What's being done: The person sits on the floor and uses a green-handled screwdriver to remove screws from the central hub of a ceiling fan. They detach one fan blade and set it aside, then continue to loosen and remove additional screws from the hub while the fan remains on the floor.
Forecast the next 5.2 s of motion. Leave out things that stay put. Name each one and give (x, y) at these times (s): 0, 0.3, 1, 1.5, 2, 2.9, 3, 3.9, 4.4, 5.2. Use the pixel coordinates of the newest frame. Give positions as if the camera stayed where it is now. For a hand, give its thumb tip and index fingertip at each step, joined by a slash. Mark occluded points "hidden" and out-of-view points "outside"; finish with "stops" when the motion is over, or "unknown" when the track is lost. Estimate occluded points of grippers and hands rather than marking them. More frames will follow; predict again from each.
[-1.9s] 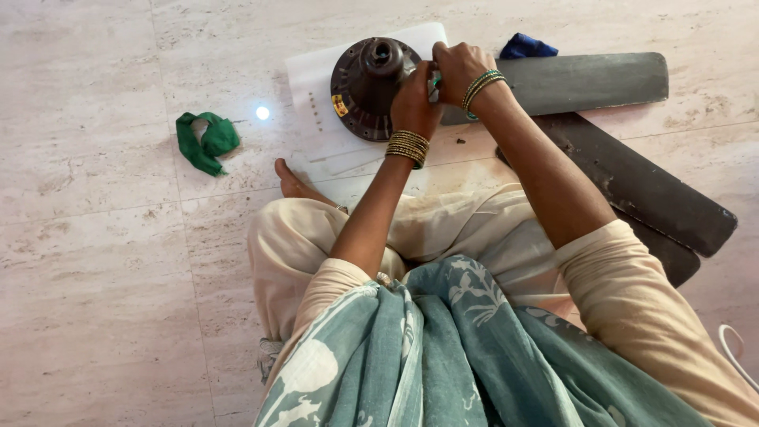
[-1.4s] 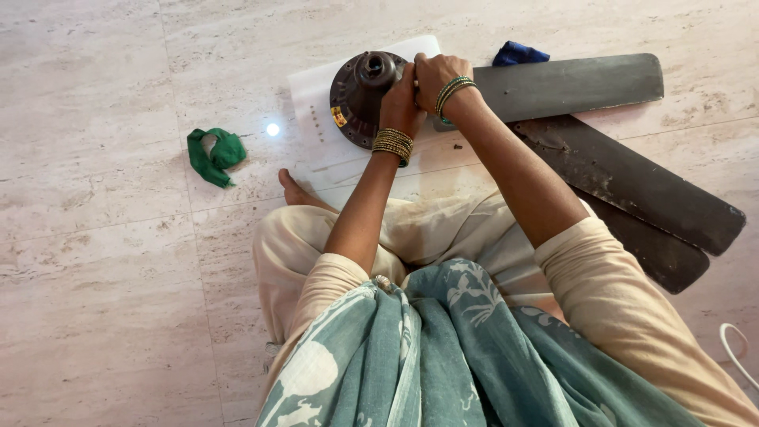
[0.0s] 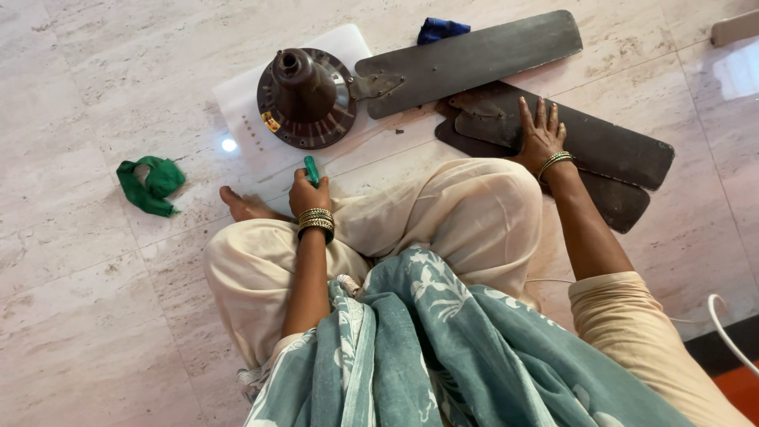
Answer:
brown ceiling fan hub with attached blade: (307, 100) (307, 100) (300, 101) (294, 93) (285, 93) (278, 95) (283, 97) (288, 90) (290, 86) (280, 93)
green-handled screwdriver: (312, 171) (308, 177) (283, 160) stops
dark fan blade with bracket: (567, 136) (573, 148) (530, 133) (530, 133) (530, 133) (530, 133) (530, 133) (538, 118) (535, 126) (453, 121)
white foam sheet: (296, 101) (296, 101) (291, 103) (283, 99) (282, 104) (279, 111) (287, 106) stops
left hand: (325, 178)/(309, 174) (328, 185)/(304, 176) (305, 152)/(254, 116) (300, 144)/(258, 117) (292, 142)/(277, 129) (293, 146)/(281, 127) (292, 146)/(270, 124) (304, 152)/(278, 123) (309, 146)/(281, 118) (311, 132)/(293, 131)
right hand: (497, 165)/(523, 95) (504, 170)/(514, 99) (443, 78)/(432, 87) (344, 100)/(376, 103) (349, 103)/(364, 90) (334, 122)/(343, 106) (341, 110)/(351, 97) (504, 157)/(529, 79) (493, 149)/(513, 87) (430, 157)/(430, 94)

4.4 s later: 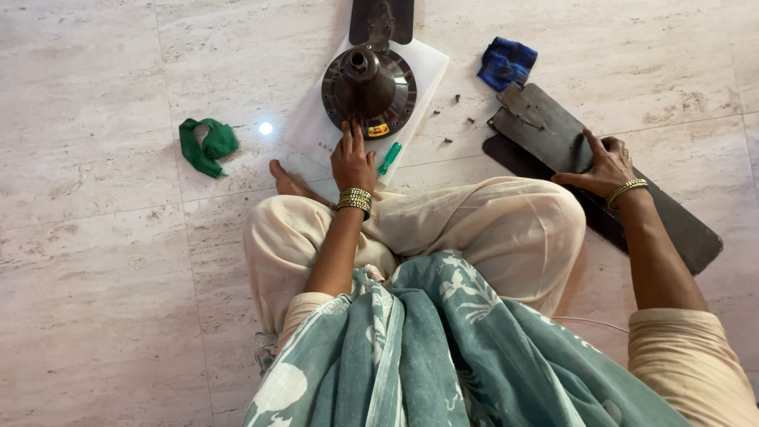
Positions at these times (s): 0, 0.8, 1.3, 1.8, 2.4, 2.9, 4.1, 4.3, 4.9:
dark fan blade with bracket: (605, 176) (523, 155) (511, 142) (509, 142) (509, 144) (509, 144) (528, 143) (526, 137) (529, 124)
left hand: (374, 152)/(356, 121) (380, 139)/(364, 136) (371, 142)/(367, 139) (378, 152)/(362, 130) (383, 165)/(368, 130) (379, 169)/(367, 137) (425, 123)/(426, 131) (426, 124)/(430, 135) (424, 122)/(423, 124)
right hand: (556, 189)/(586, 132) (492, 185)/(504, 125) (475, 173)/(485, 113) (474, 174)/(483, 118) (406, 187)/(422, 165) (398, 162)/(428, 150) (430, 70)/(427, 65) (426, 66)/(425, 61) (413, 71)/(410, 63)

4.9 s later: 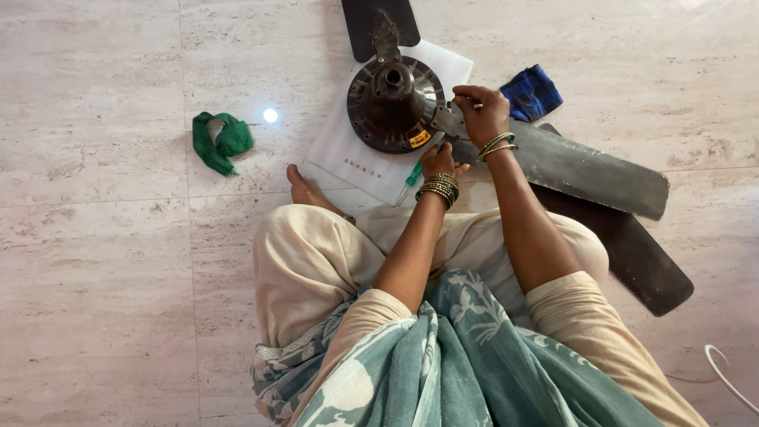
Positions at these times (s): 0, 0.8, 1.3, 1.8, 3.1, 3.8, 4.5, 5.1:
right hand: (458, 97)/(456, 88) (452, 104)/(447, 97) (452, 106)/(445, 99) (451, 106)/(445, 98) (450, 106)/(444, 100) (441, 112)/(439, 104) (446, 108)/(442, 100) (448, 108)/(440, 101)

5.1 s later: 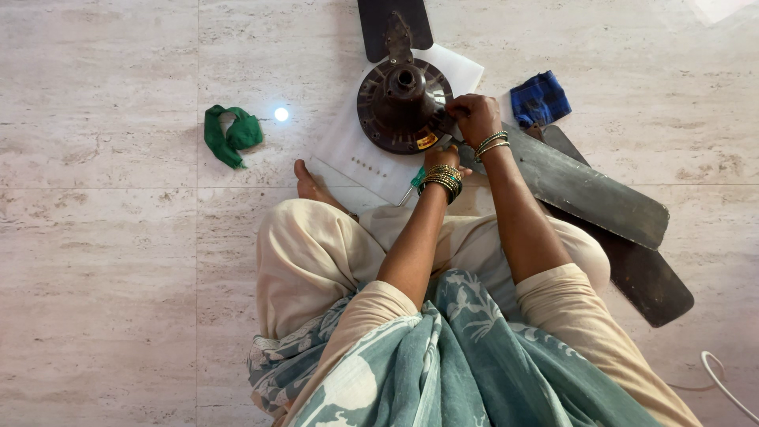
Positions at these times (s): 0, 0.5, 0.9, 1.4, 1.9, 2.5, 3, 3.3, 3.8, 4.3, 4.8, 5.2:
left hand: (453, 144)/(452, 149) (453, 145)/(449, 148) (453, 145)/(451, 151) (453, 144)/(450, 149) (454, 143)/(446, 145) (453, 144)/(454, 146) (468, 150)/(469, 153) (463, 146)/(464, 148) stops
right hand: (455, 110)/(448, 104) (455, 113)/(449, 106) (449, 113)/(452, 105) (458, 112)/(452, 101) (457, 113)/(450, 105) (465, 101)/(464, 94) (477, 96)/(478, 90) (473, 98)/(475, 91) (464, 104)/(459, 98) (463, 107)/(458, 99) (460, 109)/(454, 104) (458, 114)/(453, 106)

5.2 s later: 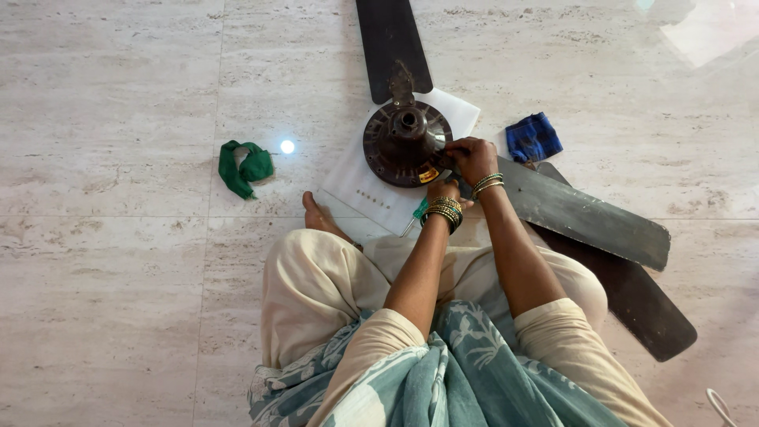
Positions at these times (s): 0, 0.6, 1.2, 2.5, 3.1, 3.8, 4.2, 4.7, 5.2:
right hand: (452, 152)/(448, 145) (452, 150)/(445, 143) (450, 149)/(444, 139) (453, 145)/(454, 127) (450, 149)/(445, 140) (448, 152)/(448, 138) (450, 151)/(448, 138) (448, 148)/(447, 132) (449, 149)/(448, 131)

